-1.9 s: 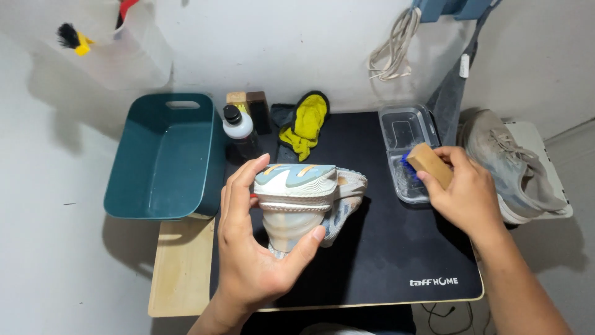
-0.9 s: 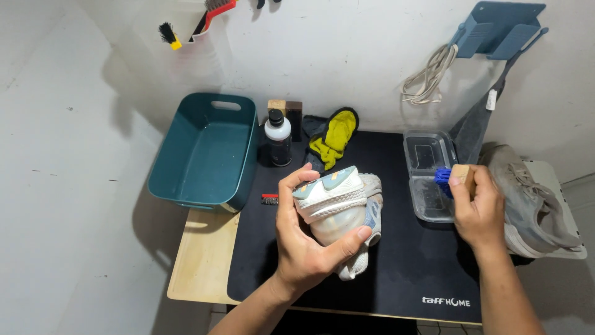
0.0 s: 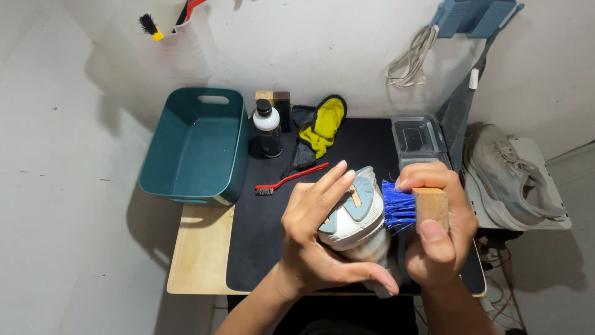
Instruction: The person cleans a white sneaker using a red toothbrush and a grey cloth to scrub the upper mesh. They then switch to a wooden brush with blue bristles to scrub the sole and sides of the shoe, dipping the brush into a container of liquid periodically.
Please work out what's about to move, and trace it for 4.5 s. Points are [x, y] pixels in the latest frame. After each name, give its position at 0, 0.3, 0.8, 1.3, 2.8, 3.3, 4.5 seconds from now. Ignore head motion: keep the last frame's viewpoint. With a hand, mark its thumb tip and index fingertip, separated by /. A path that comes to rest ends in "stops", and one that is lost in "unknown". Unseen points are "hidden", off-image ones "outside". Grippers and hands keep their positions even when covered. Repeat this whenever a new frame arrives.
white and blue sneaker: [358, 223] [353, 224] [351, 218] [334, 223] [352, 210] [319, 223] [324, 201]
wooden brush with blue bristles: [418, 208] [400, 222] [355, 280] [367, 232] [347, 239] [349, 241] [318, 270]
left hand: [394, 293]/[351, 176] [362, 304]/[369, 189] [354, 270]/[367, 199] [360, 273]/[339, 192] [337, 255]/[316, 189] [349, 289]/[298, 192] [308, 290]/[279, 190]
right hand: [425, 224]/[403, 193] [409, 234]/[389, 206] [327, 307]/[340, 265] [353, 233]/[357, 214] [314, 273]/[327, 280] [333, 242]/[337, 230] [306, 269]/[318, 260]

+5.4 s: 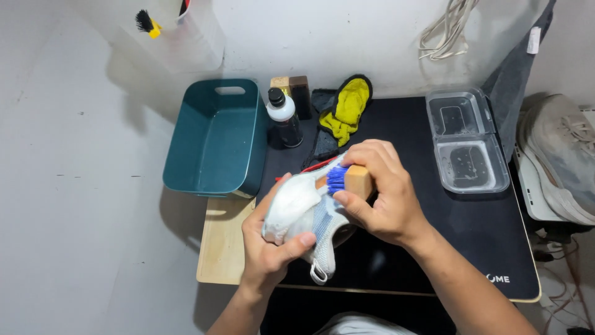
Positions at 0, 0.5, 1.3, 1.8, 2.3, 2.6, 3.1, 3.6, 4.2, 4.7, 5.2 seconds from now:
white and blue sneaker: [310, 212] [317, 218] [354, 194] [344, 200] [357, 178] [327, 219] [355, 191] [335, 211] [357, 188] [339, 218] [355, 190]
wooden brush with blue bristles: [351, 181] [344, 196] [324, 229] [334, 221] [330, 242] [341, 195] [327, 228] [342, 215] [333, 235] [348, 204] [342, 222]
left hand: [311, 235]/[291, 177] [339, 246]/[320, 187] [317, 217]/[321, 194] [341, 244]/[334, 205] [329, 238]/[318, 198] [347, 251]/[321, 197] [322, 224]/[323, 203] [345, 253]/[323, 203] [332, 227]/[327, 203] [354, 257]/[328, 207] [333, 240]/[326, 207]
right hand: [336, 195]/[345, 167] [325, 202]/[336, 185] [298, 278]/[314, 261] [313, 224]/[332, 209] [315, 248]/[330, 232] [323, 199]/[339, 185] [301, 262]/[322, 274] [324, 217]/[339, 202] [309, 262]/[328, 271] [331, 201]/[343, 192] [305, 262]/[330, 265]

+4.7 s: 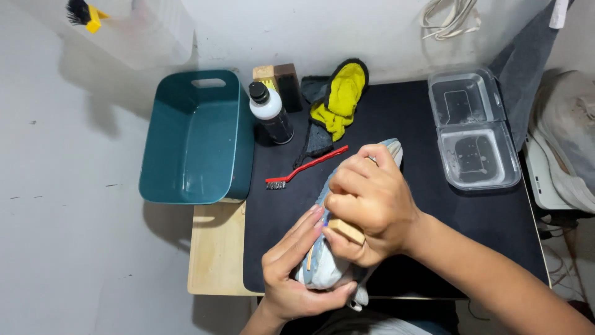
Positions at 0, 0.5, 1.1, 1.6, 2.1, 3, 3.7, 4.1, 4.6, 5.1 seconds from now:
white and blue sneaker: [337, 234] [354, 203] [345, 238] [363, 208] [344, 237] [364, 209] [354, 229] [359, 226] [356, 227] [350, 225]
wooden brush with blue bristles: [346, 227] [339, 251] [360, 208] [343, 265] [360, 235] [341, 260] [405, 178] [424, 188] [419, 204] [455, 164]
left hand: [355, 278]/[324, 224] [331, 262]/[321, 223] [359, 287]/[328, 232] [329, 254]/[328, 227] [365, 288]/[332, 231] [341, 280]/[327, 236] [358, 297]/[328, 236] [361, 294]/[327, 228] [352, 286]/[324, 230] [334, 280]/[312, 227]
right hand: [325, 226]/[340, 211] [297, 307]/[328, 302] [333, 206]/[357, 193] [312, 306]/[327, 312] [339, 235]/[353, 220] [323, 317]/[345, 314] [391, 176]/[402, 163] [417, 182]/[415, 180] [398, 205]/[407, 193] [515, 149]/[458, 138]

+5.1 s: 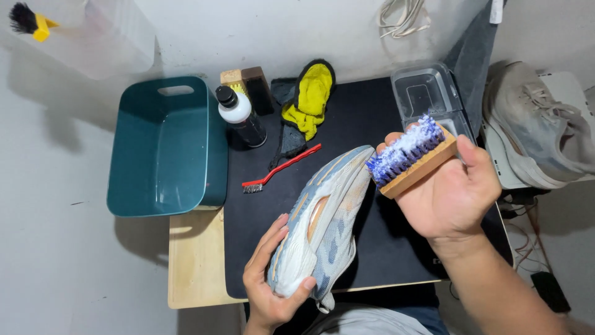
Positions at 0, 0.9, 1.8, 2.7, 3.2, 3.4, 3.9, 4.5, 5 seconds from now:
white and blue sneaker: [324, 223] [316, 226] [315, 229] [308, 227] [307, 222] [307, 229] [310, 230] [324, 213] [320, 220]
wooden brush with blue bristles: [413, 157] [373, 217] [351, 203] [317, 226] [319, 239] [337, 207] [326, 225] [312, 249] [386, 176]
left hand: [311, 279]/[287, 229] [309, 277]/[283, 232] [312, 276]/[287, 234] [314, 274]/[288, 234] [311, 278]/[290, 238] [320, 277]/[290, 239] [320, 277]/[291, 239] [285, 256]/[291, 236] [317, 276]/[288, 234]
right hand: [463, 140]/[414, 132] [381, 239]/[364, 202] [336, 216]/[344, 190] [300, 240]/[308, 208] [302, 262]/[303, 233] [311, 220]/[322, 200] [313, 211]/[329, 203] [286, 334]/[299, 310] [387, 167]/[384, 148]

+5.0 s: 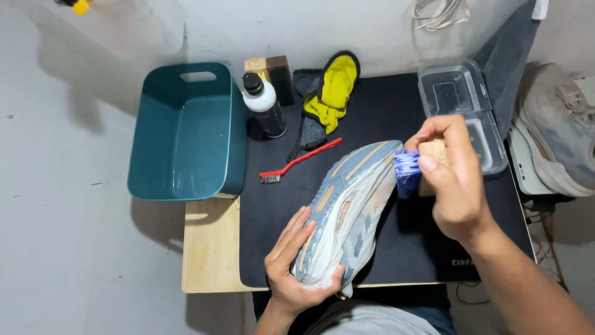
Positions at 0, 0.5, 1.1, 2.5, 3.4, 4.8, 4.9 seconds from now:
wooden brush with blue bristles: [421, 167] [377, 217] [378, 224] [356, 226] [394, 179] [367, 208] [402, 159]
right hand: [425, 158]/[420, 139] [388, 177]/[385, 181] [358, 260]/[383, 176] [336, 263]/[351, 207] [363, 200]/[395, 159] [347, 237]/[365, 187] [382, 182]/[399, 140]

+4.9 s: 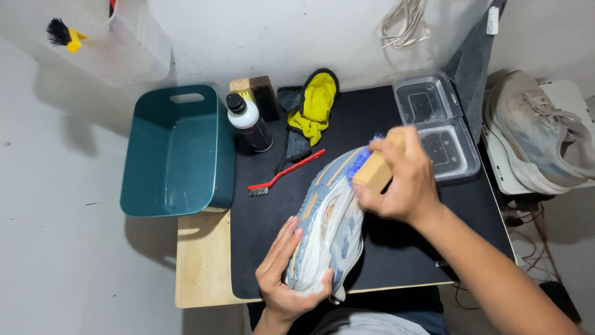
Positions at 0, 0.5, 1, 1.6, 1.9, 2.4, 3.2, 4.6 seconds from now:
wooden brush with blue bristles: [375, 165] [359, 172] [332, 210] [355, 179] [365, 170] [341, 208] [334, 234] [368, 158]
right hand: [358, 187]/[371, 147] [335, 192]/[361, 151] [304, 237]/[323, 198] [337, 188]/[353, 162] [351, 177]/[360, 156] [326, 221]/[338, 192] [321, 254]/[325, 225] [350, 156]/[360, 146]

